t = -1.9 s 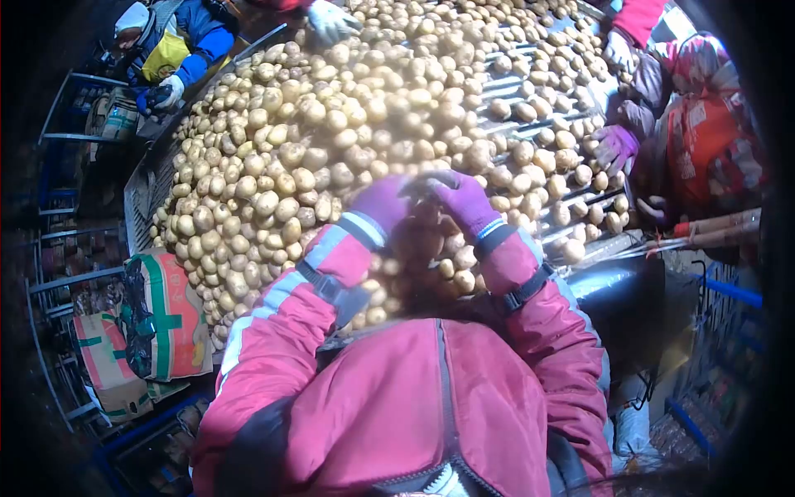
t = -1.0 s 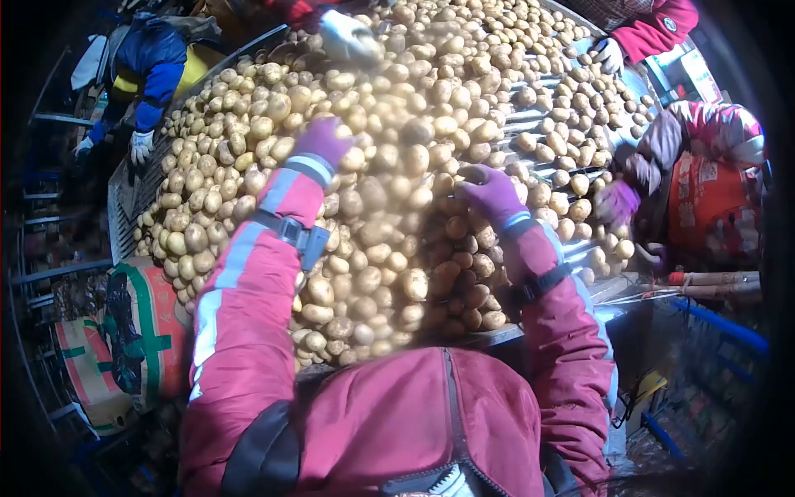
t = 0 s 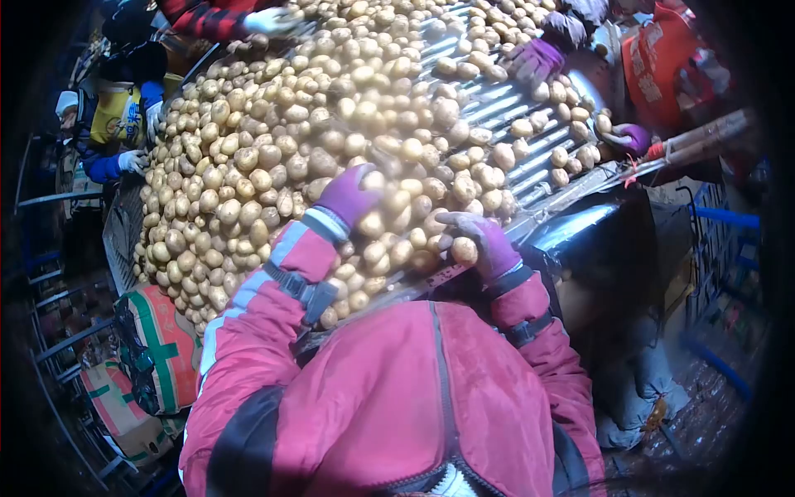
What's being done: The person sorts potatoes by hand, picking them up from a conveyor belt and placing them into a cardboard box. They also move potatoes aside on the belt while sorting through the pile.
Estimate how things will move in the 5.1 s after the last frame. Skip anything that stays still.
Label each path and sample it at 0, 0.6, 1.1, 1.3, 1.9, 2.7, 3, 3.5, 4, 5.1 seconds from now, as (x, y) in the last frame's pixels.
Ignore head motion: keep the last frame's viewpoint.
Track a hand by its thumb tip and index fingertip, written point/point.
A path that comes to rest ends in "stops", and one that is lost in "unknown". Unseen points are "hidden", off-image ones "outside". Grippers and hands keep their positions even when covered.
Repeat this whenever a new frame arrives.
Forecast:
round yellow potato: (465, 250) (517, 306) (555, 343) (554, 344) (602, 351) hidden hidden hidden hidden hidden
oval yellow potato: (371, 181) (506, 279) (557, 318) (556, 319) hidden hidden hidden hidden hidden hidden
left hand: (382, 193)/(376, 169) (380, 155)/(386, 143) (329, 128)/(316, 110) (343, 121)/(333, 121) (508, 306)/(505, 288) (416, 277)/(420, 263) (309, 206)/(304, 194) (324, 162)/(312, 151) (292, 153)/(301, 138) (499, 299)/(507, 243)
right hand: (457, 224)/(439, 217) (519, 277)/(498, 279) (576, 312)/(551, 301) (573, 314)/(549, 305) (631, 337)/(624, 326) (565, 264)/(557, 247) (409, 256)/(399, 249) (397, 192)/(385, 193) (338, 178)/(336, 169) (489, 287)/(492, 282)

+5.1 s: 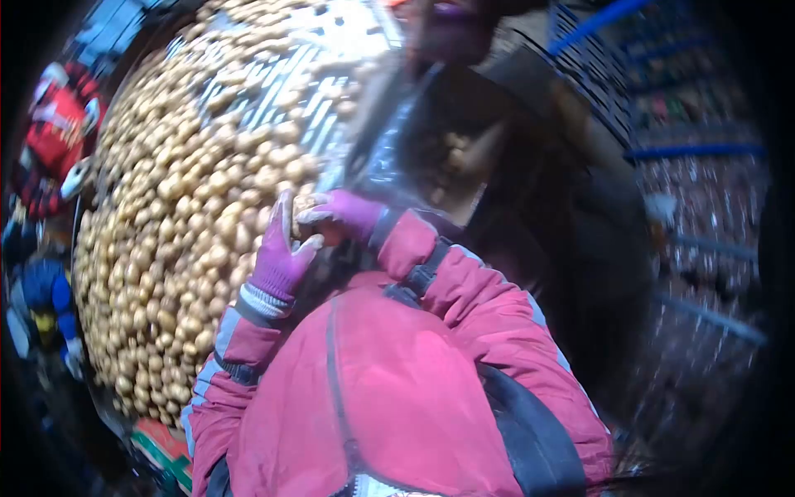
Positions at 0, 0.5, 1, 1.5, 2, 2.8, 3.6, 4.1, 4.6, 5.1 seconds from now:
yellow potato: (306, 210) (536, 220) hidden hidden hidden hidden hidden hidden hidden hidden
yellow potato: (329, 232) (536, 244) hidden hidden hidden hidden hidden hidden hidden hidden
oval yellow potato: hidden hidden hidden hidden hidden (183, 305) (223, 291) (328, 259) (538, 242) (576, 214)
yellow potato: hidden hidden hidden hidden hidden hidden (157, 294) (295, 240) (543, 213) (584, 196)
left hand: (315, 241)/(287, 193) (394, 225)/(388, 186) (240, 260)/(235, 245) (225, 348)/(195, 338) (215, 268)/(194, 260) (192, 313)/(175, 300) (156, 293)/(150, 280) (285, 259)/(288, 218) (376, 240)/(375, 218) (358, 251)/(355, 228)
right hand: (311, 238)/(307, 232) (546, 217)/(536, 216) (568, 185)/(571, 182) (283, 301)/(266, 295) (227, 278)/(228, 276) (177, 293)/(177, 281) (212, 287)/(204, 288) (299, 230)/(285, 237) (552, 231)/(547, 216) (596, 193)/(593, 184)

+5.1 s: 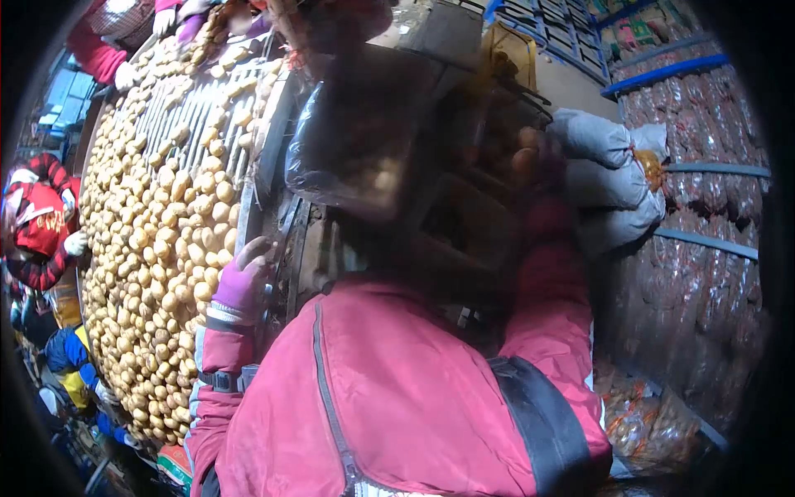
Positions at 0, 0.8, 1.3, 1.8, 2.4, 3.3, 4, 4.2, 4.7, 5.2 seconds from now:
round yellow potato: hidden hidden (165, 299) (198, 301) (213, 251) hidden hidden hidden hidden hidden
oval yellow potato: hidden hidden hidden hidden hidden (168, 333) (176, 298) (198, 285) (187, 288) (312, 182)
large yellow potato: hidden hidden hidden hidden hidden hidden hidden hidden (140, 283) (292, 159)
left hand: (265, 262)/(266, 240) (174, 360)/(163, 356) (173, 304)/(160, 293) (160, 286)/(146, 277) (156, 258)/(151, 249) (169, 333)/(165, 319) (134, 319)/(130, 311) (127, 311)/(117, 305) (127, 282)/(137, 261) (193, 267)/(199, 248)
right hand: (541, 130)/(536, 121) (199, 311)/(198, 310) (186, 291)/(195, 300) (186, 294)/(184, 299) (190, 232)/(194, 245) (136, 255)/(125, 251) (160, 298)/(162, 301) (179, 280)/(181, 279) (161, 273)/(164, 275) (293, 156)/(288, 150)

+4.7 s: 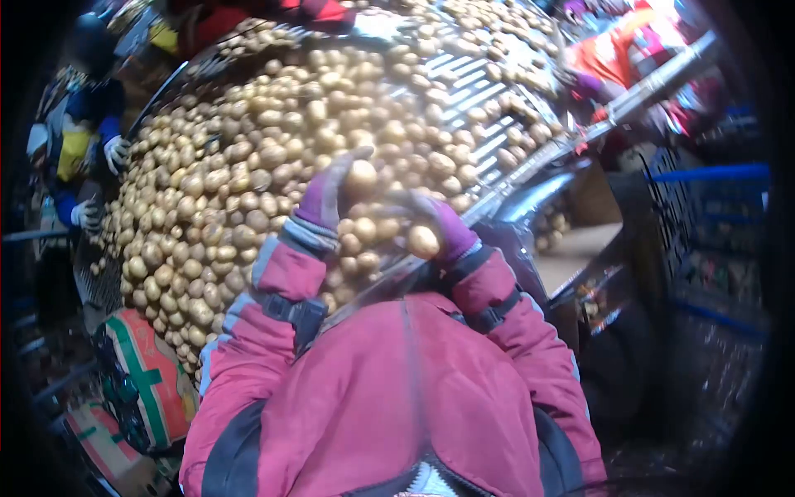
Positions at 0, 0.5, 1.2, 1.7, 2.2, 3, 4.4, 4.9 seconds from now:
oval yellow potato: (424, 241) (555, 254) hidden hidden hidden hidden hidden hidden
large yellow potato: (360, 178) (557, 227) hidden hidden hidden hidden hidden hidden
yellow potato: hidden hidden hidden hidden (257, 181) (591, 254) hidden hidden
yellow potato: hidden hidden hidden hidden (301, 205) (576, 274) hidden hidden
left hand: (352, 161)/(375, 152) (442, 228)/(444, 212) (276, 214)/(269, 202) (180, 203)/(170, 191) (262, 192)/(253, 160) (458, 235)/(461, 209) (299, 206)/(271, 183) (287, 170)/(283, 148)
right hand: (410, 200)/(390, 197) (563, 229)/(555, 216) (333, 206)/(326, 206) (280, 188)/(273, 177) (289, 182)/(279, 192) (599, 245)/(588, 238) (329, 193)/(320, 187) (394, 174)/(385, 173)

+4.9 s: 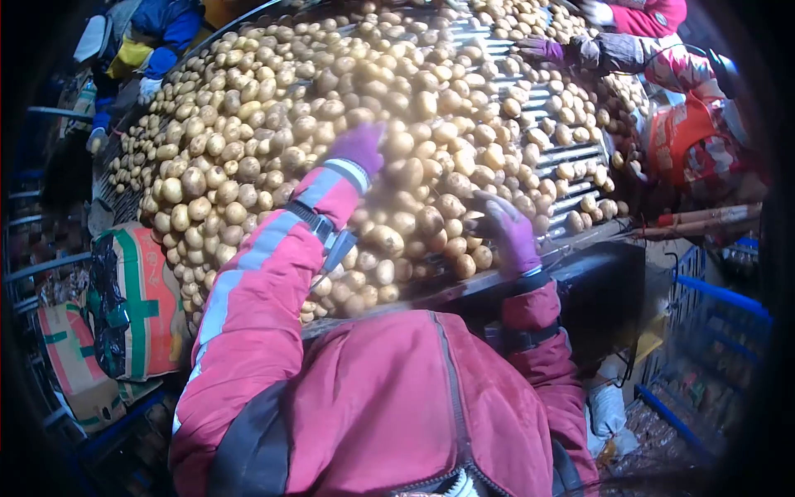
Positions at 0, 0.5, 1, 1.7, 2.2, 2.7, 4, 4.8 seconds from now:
round yellow potato: hidden (443, 241) (498, 274) (558, 313) (606, 378) hidden hidden hidden
blemished potato: hidden hidden (414, 233) (561, 286) (620, 375) hidden hidden hidden
oval yellow potato: hidden hidden hidden (483, 205) (568, 270) (534, 294) (440, 253) (592, 376)
yellow potato: hidden hidden hidden hidden hidden hidden (361, 154) (613, 357)
left hand: (379, 151)/(381, 126) (398, 205)/(393, 175) (419, 248)/(412, 220) (484, 218)/(484, 191) (569, 280)/(573, 254) (541, 309)/(543, 282) (365, 164)/(368, 147) (526, 269)/(529, 262)
right hand: (494, 205)/(481, 198) (449, 225)/(433, 215) (450, 265)/(441, 242) (576, 290)/(555, 280) (625, 396)/(623, 394) (528, 277)/(522, 260) (424, 229)/(415, 216) (616, 366)/(610, 359)

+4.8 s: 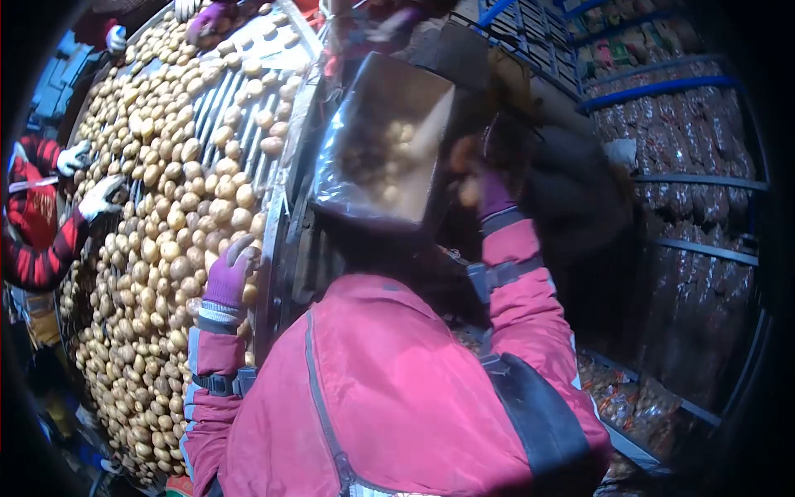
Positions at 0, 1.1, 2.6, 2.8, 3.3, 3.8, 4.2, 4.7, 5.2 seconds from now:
left hand: (249, 255)/(252, 242) (184, 333)/(159, 327) (168, 389)/(149, 394) (195, 403)/(177, 412) (166, 354)/(155, 349) (160, 315)/(158, 311) (167, 311)/(163, 304) (165, 288)/(164, 288) (143, 339)/(150, 327)
right hand: (477, 156)/(467, 157) (204, 342)/(201, 338) (198, 307)/(191, 311) (194, 309)/(190, 312) (187, 295)/(184, 295) (174, 302)/(163, 299) (161, 280)/(163, 278) (165, 252)/(160, 254) (158, 275)/(152, 271)

